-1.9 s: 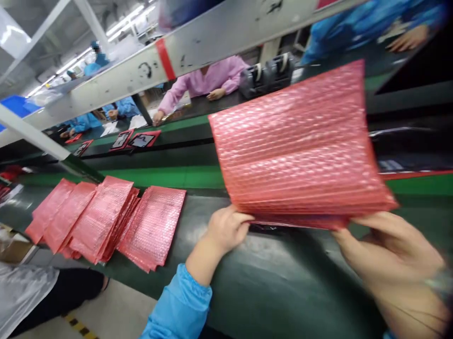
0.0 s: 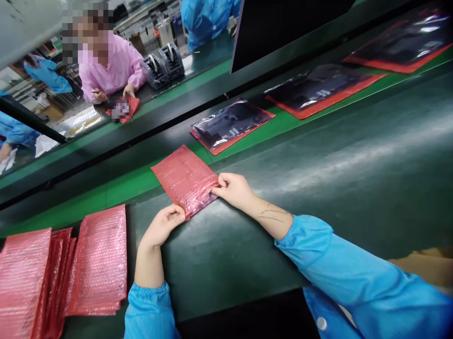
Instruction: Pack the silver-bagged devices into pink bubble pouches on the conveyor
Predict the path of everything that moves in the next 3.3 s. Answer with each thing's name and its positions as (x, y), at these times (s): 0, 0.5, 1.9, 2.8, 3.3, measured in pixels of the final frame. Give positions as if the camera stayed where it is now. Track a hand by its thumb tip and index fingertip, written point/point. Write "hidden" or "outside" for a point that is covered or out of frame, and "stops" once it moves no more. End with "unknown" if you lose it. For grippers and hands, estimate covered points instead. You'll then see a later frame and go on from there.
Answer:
pink bubble pouch: (185, 179) (153, 204) (88, 264) stops
pink bubble pouch: (237, 138) (237, 138) (202, 156) (191, 211) (134, 198)
silver-bagged device: (231, 123) (231, 123) (201, 136) (212, 166) (233, 155)
left hand: (186, 216)/(183, 218) (134, 231)/(122, 219) (175, 203)/(169, 192) (163, 213)/(175, 206) (156, 210)/(155, 206)
right hand: (212, 189)/(227, 188) (201, 217)/(211, 212) (217, 128)/(231, 119) (235, 157)/(237, 150) (263, 144)/(261, 138)

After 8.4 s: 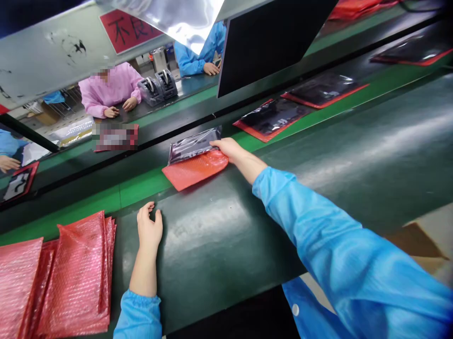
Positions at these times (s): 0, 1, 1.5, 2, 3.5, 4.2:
pink bubble pouch: (196, 171) (188, 217) (186, 203) (144, 198) (144, 191) (151, 170)
silver-bagged device: (194, 146) (212, 188) (224, 165) hidden (178, 207) (193, 208)
left hand: (156, 211)/(153, 204) (166, 225)/(170, 226) (161, 222)/(163, 221) (143, 220)/(143, 210) (145, 216)/(133, 224) (162, 223)/(160, 226)
right hand: (208, 144)/(214, 147) (220, 162)/(220, 166) (265, 143)/(253, 151) unknown

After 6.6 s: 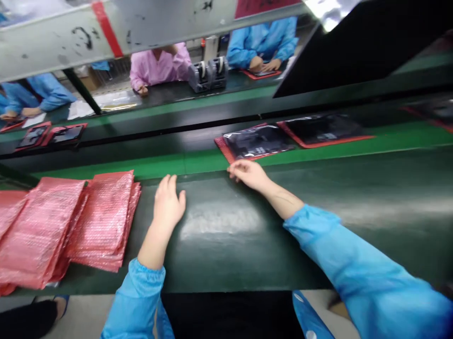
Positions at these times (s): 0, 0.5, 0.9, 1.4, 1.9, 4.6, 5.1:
pink bubble pouch: (237, 157) (228, 157) (203, 189) (172, 167) (167, 165) (218, 160) (214, 165)
silver-bagged device: (257, 140) (243, 139) (221, 166) (259, 157) hidden (390, 180) (275, 190)
left hand: (179, 192)/(173, 177) (198, 193)/(200, 184) (178, 189)/(186, 179) (160, 186)/(157, 187) (173, 186)/(175, 187) unknown
right hand: (229, 168)/(232, 169) (252, 145)/(268, 141) (232, 163)/(233, 167) (271, 163)/(268, 157) unknown

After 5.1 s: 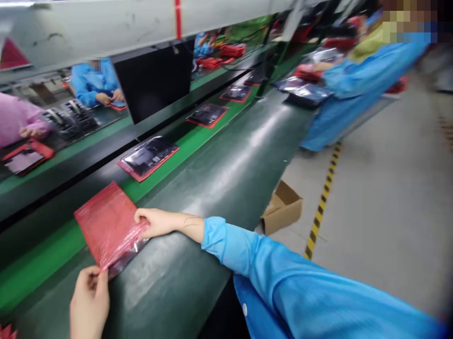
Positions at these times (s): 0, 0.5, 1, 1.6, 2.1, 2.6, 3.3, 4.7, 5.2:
pink bubble pouch: (110, 224) (113, 238) (34, 301) outside stops
pink bubble pouch: (152, 170) (152, 170) (152, 170) (152, 170) (124, 200) (86, 232) (61, 275) (50, 262) (2, 288)
silver-bagged device: (149, 156) (149, 156) (149, 156) (149, 156) (122, 181) (89, 208) (126, 216) (123, 246) (59, 292)
left hand: (107, 269)/(99, 274) (96, 274)/(106, 268) outside outside (102, 264)/(100, 258) (93, 269)/(95, 261) (105, 272)/(110, 269) (102, 277)/(92, 296) (62, 306)/(45, 327)
right hand: (136, 242)/(138, 224) (134, 259)/(142, 243) (127, 267)/(127, 254) (123, 275)/(127, 262) (143, 171)/(148, 165) (121, 191)/(126, 191) (158, 196)/(156, 192) (157, 215)/(158, 208) (124, 255)/(130, 241)

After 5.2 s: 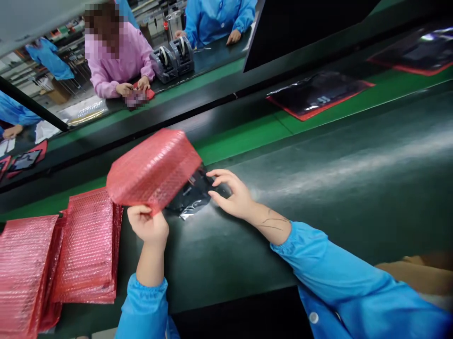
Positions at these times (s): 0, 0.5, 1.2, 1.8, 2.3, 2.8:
pink bubble pouch: (152, 171) (174, 155) (190, 164) (189, 175) (181, 188) (69, 242)
silver-bagged device: (191, 194) (197, 193) (204, 193) hidden hidden hidden
right hand: (210, 195)/(216, 187) (232, 190)/(237, 188) (212, 188)/(217, 176) (213, 192)/(226, 190) (221, 179)/(224, 188) (211, 182)/(226, 191)

